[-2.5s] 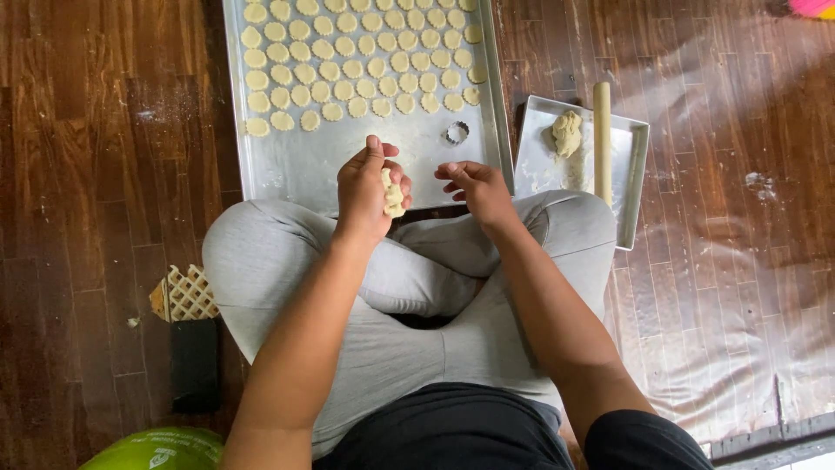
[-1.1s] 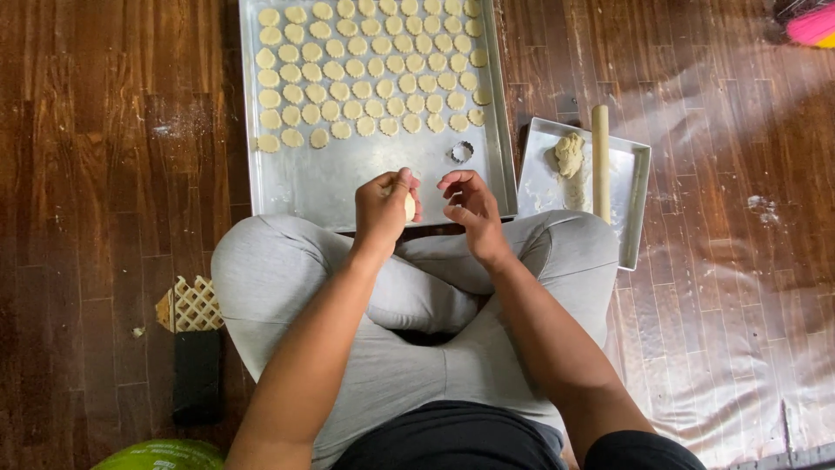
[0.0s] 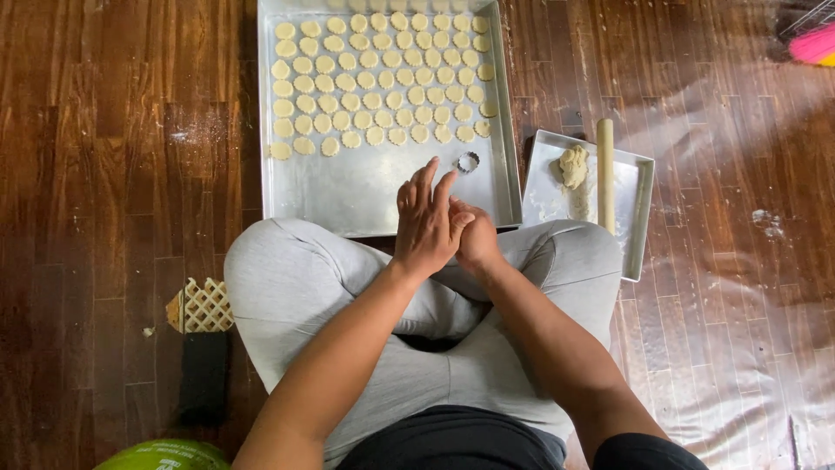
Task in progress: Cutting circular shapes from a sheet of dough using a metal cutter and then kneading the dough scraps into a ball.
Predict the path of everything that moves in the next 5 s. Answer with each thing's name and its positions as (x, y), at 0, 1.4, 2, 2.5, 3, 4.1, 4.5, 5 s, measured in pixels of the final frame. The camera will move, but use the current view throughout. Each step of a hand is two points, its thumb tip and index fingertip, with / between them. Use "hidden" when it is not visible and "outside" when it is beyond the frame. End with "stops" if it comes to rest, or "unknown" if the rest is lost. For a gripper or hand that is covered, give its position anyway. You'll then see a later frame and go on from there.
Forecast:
small ball of pale dough: hidden (420, 222) (459, 210) (437, 195) (447, 200) (431, 208) (418, 197) (430, 214)
left hand: (476, 212)/(454, 171) (382, 170)/(427, 178) (471, 223)/(454, 180) (439, 195)/(437, 187) (447, 224)/(441, 175) (455, 206)/(447, 210) (429, 180)/(430, 185) (437, 180)/(452, 198)
right hand: (460, 193)/(445, 210) (407, 236)/(410, 206) (463, 183)/(456, 201) (439, 208)/(441, 182) (457, 194)/(452, 196) (430, 217)/(435, 213) (455, 203)/(462, 170) (425, 229)/(428, 194)

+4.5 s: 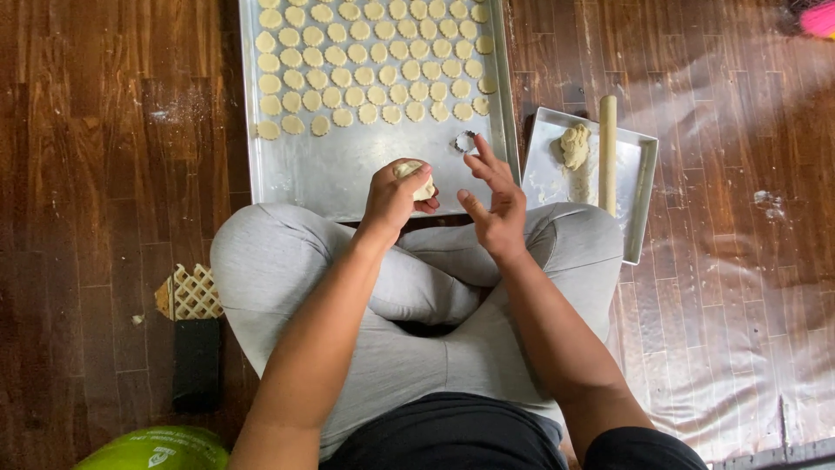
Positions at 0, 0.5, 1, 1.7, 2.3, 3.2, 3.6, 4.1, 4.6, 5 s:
small ball of pale dough: (417, 181) (430, 200) hidden hidden (478, 195) (419, 199) (424, 207) (421, 192) (439, 200) (416, 198)
left hand: (429, 164)/(430, 169) (438, 164)/(453, 183) (423, 167)/(432, 195) (467, 191)/(462, 151) (485, 206)/(461, 152) (412, 147)/(423, 181) (410, 155)/(421, 187) (393, 147)/(418, 137) (419, 157)/(436, 145) (384, 148)/(427, 187)
right hand: (456, 189)/(464, 154) (424, 215)/(428, 178) (418, 212)/(425, 207) (474, 175)/(436, 172) (500, 158)/(484, 185) (470, 163)/(430, 176) (458, 172)/(429, 174) (412, 214)/(422, 187) (440, 189)/(443, 194) (436, 213)/(421, 196)

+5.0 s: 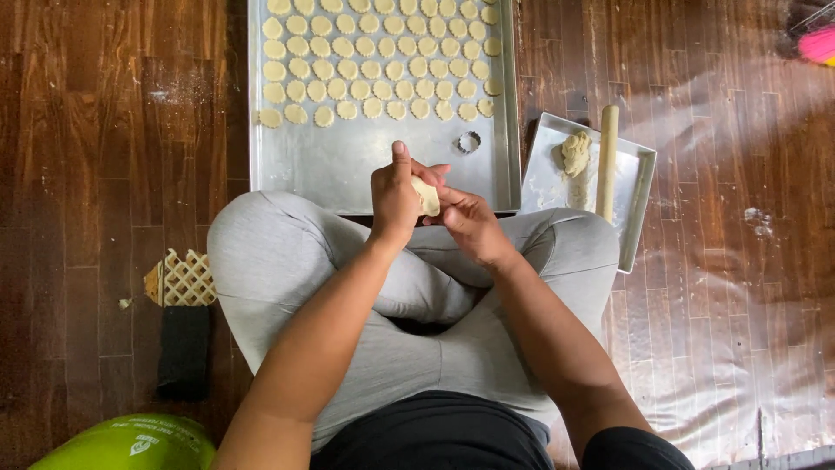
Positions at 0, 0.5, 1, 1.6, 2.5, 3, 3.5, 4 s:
small ball of pale dough: (425, 197) (448, 176) (444, 186) (466, 174) (461, 189) (460, 192) (449, 191) (448, 187)
left hand: (396, 144)/(436, 187) (476, 178)/(451, 146) (445, 178)/(443, 168) (477, 204)/(457, 143) (462, 190)/(470, 179) (477, 217)/(467, 156) (456, 195)/(449, 183) (441, 202)/(438, 189)
right hand: (443, 213)/(428, 194) (462, 177)/(450, 183) (449, 188)/(448, 182) (485, 169)/(458, 171) (452, 187)/(444, 171) (469, 180)/(456, 182) (477, 172)/(443, 162) (442, 196)/(447, 172)

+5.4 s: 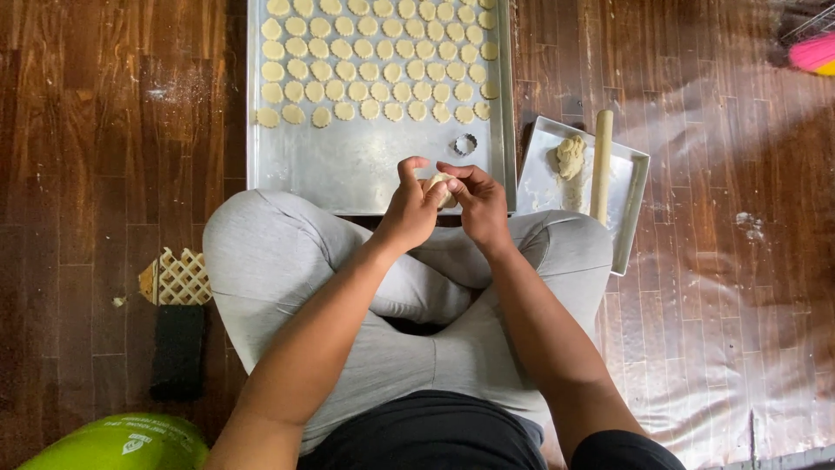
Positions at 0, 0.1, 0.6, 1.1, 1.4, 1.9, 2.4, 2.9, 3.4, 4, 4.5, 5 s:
small ball of pale dough: (442, 188) (439, 188) (435, 186) (441, 195) (446, 184) (445, 180) (438, 169) (441, 178) (440, 177) (444, 182) (436, 179) (436, 185)
left hand: (437, 185)/(422, 166) (455, 199)/(422, 168) (444, 178)/(432, 173) (437, 173)/(438, 177) (453, 191)/(437, 167) (445, 184)/(443, 178) (441, 166)/(422, 154) (449, 182)/(439, 166) (444, 176)/(439, 173) (450, 183)/(447, 171) (439, 177)/(445, 186) (445, 191)/(432, 165)
right hand: (447, 179)/(443, 168) (450, 177)/(445, 171) (455, 180)/(448, 174) (440, 197)/(448, 186) (462, 177)/(461, 179) (453, 183)/(455, 173) (451, 181)/(451, 171) (437, 200)/(449, 153) (435, 187)/(441, 162) (452, 178)/(443, 155) (434, 194)/(441, 165) (449, 174)/(442, 178)

